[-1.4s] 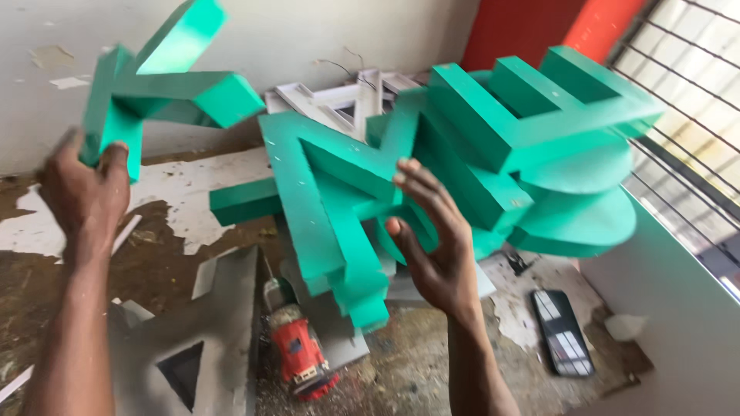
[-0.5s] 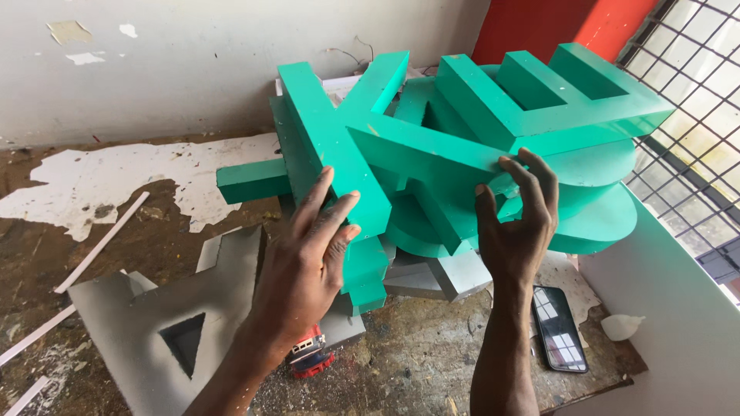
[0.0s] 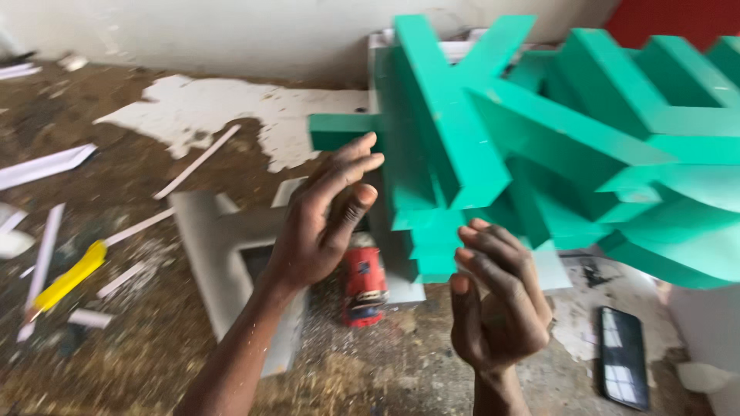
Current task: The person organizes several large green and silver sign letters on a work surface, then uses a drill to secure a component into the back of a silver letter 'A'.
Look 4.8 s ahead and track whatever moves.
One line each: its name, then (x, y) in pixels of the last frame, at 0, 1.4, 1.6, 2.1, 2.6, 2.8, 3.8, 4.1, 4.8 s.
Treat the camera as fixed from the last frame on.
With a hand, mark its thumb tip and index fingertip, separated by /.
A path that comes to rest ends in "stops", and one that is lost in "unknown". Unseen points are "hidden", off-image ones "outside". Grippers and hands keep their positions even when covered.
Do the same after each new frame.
left hand: (368, 192)/(381, 161) outside/(102, 328) outside/(77, 373) (119, 356)/(123, 347) (87, 331)/(100, 319) (100, 327)/(106, 313) (122, 328)/(129, 312) (118, 340)/(126, 322) (178, 339)/(236, 327)
right hand: (461, 282)/(461, 255) (144, 411)/(117, 366) (117, 393)/(97, 348) (143, 388)/(129, 361) (89, 345)/(89, 329) (97, 331)/(105, 316) (92, 325)/(110, 314) (111, 345)/(120, 316) (329, 331)/(378, 311)

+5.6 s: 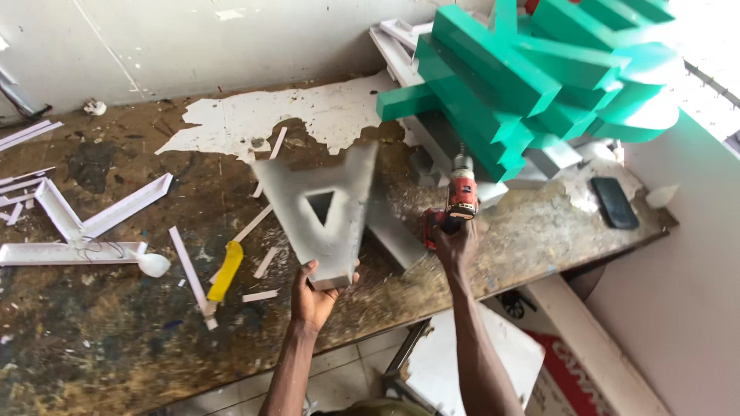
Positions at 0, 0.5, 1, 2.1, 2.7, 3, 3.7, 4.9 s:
silver letter A: (320, 207) (251, 201) (250, 193) (260, 178) (258, 179) (259, 180) (259, 187) (256, 185)
red cordless drill: (459, 202) (387, 227) (397, 218) (348, 286) (346, 290) (347, 292) (349, 305) (324, 297)
left hand: (315, 253)/(325, 245) (244, 252)/(258, 243) (216, 239)/(259, 223) (255, 200)/(274, 199) (255, 204)/(273, 203) (257, 206)/(274, 204) (267, 224)/(286, 228) (253, 212)/(262, 223)
right hand: (439, 228)/(453, 223) (371, 252)/(375, 246) (374, 243)/(380, 226) (353, 315)/(357, 279) (347, 308)/(346, 279) (344, 312)/(344, 282) (352, 336)/(354, 299) (328, 317)/(331, 290)

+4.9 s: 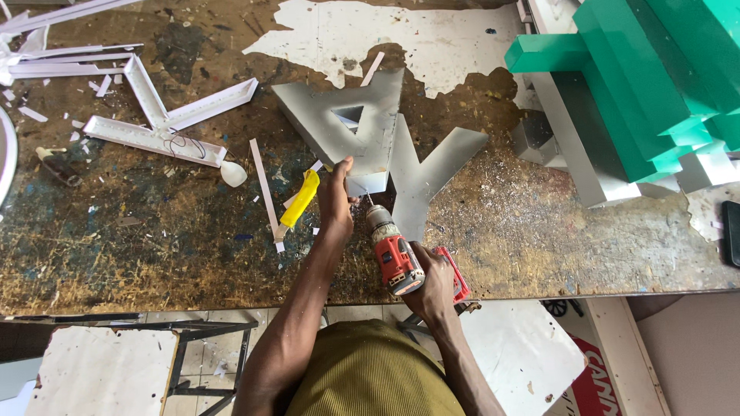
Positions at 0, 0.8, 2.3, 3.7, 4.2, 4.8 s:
right hand: (396, 280)/(404, 253) (394, 278)/(407, 246) (394, 275)/(406, 260) (392, 268)/(405, 258) stops

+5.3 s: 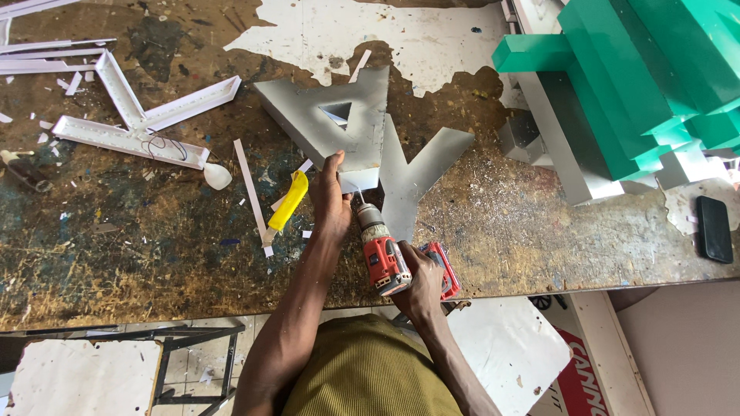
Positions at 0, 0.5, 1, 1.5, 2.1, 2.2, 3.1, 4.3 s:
silver letter A: (338, 116) (338, 116) (337, 117) (339, 116) (342, 118) (341, 116) (342, 119) (330, 143)
red cordless drill: (385, 259) (385, 260) (383, 256) (387, 251) (383, 251) (382, 250) (383, 250) (435, 277)
left hand: (341, 148)/(338, 161) (343, 152)/(337, 164) (346, 155)/(342, 169) (332, 141)/(332, 158) (343, 140)/(345, 144) (346, 138)/(345, 143) (353, 146)/(347, 154) (302, 166)/(271, 159)
right hand: (385, 269)/(396, 263) (386, 268)/(395, 261) (389, 269)/(394, 259) (390, 264)/(398, 254) (389, 265)/(392, 251) (386, 266)/(392, 250) (393, 270)/(395, 250) (431, 298)/(435, 299)

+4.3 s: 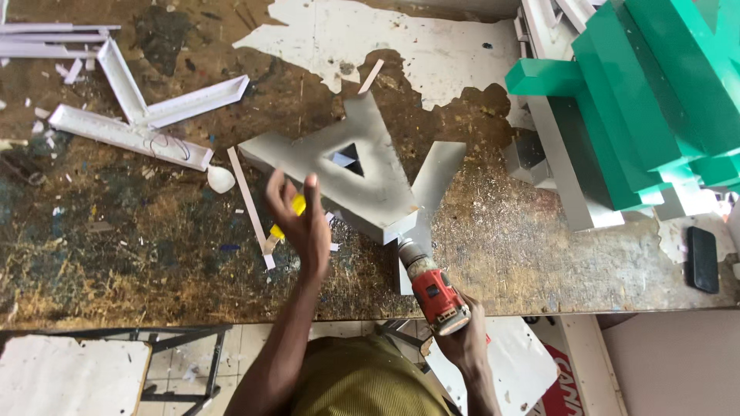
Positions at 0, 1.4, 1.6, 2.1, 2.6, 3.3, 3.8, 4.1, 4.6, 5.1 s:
silver letter A: (345, 159) (354, 171) (354, 171) (354, 171) (354, 171) (354, 171) (363, 151) (362, 148) (345, 145) (349, 145)
red cordless drill: (435, 294) (483, 318) (487, 322) (456, 303) (448, 301) (490, 293) (465, 308) (417, 297) (402, 295) (413, 302)
left hand: (313, 179)/(280, 169) (237, 239)/(290, 279) (305, 219)/(349, 268) (329, 227)/(368, 278) (329, 225)/(364, 275) (335, 239)/(324, 237) (329, 194)/(342, 212) (333, 168)/(339, 173) (307, 167)/(316, 174) (310, 175)/(337, 151)
right hand: (430, 314)/(434, 316) (436, 315)/(446, 304) (421, 325)/(436, 310) (399, 304)/(411, 296) (397, 305)/(399, 308) (446, 284)/(450, 280) (435, 314)/(443, 297) (421, 300)/(418, 309) (398, 322)/(404, 281) (411, 316)/(418, 320)

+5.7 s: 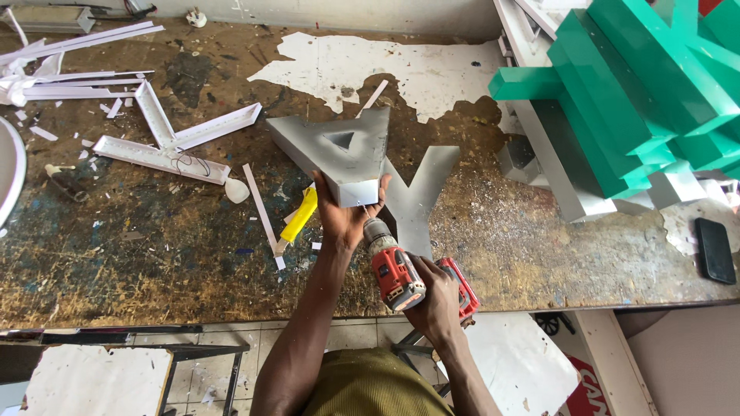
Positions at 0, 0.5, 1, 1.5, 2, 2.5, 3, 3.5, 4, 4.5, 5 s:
silver letter A: (340, 142) (338, 140) (334, 138) (333, 136) (329, 134) (320, 137) (320, 135) (331, 131) (328, 128) (338, 128) (335, 139)
red cordless drill: (394, 272) (391, 269) (392, 262) (386, 266) (393, 257) (408, 248) (385, 259) (407, 246) (433, 267) (486, 250) (488, 248)
left hand: (309, 170)/(350, 163) (312, 170)/(354, 163) (313, 165)/(352, 161) (316, 160)/(345, 155) (320, 160)/(349, 157) (312, 163)/(340, 155) (318, 157)/(345, 152) (315, 155)/(344, 148) (305, 155)/(345, 151) (309, 161)/(340, 149) (344, 200)/(352, 221)
right hand: (395, 287)/(398, 255) (391, 286)/(393, 252) (393, 282)/(400, 262) (391, 282)/(398, 268) (395, 283)/(401, 257) (405, 280)/(408, 273) (382, 288)/(389, 261) (410, 275)/(414, 268) (431, 274)/(436, 268) (459, 241)/(466, 240) (460, 238)/(465, 239)

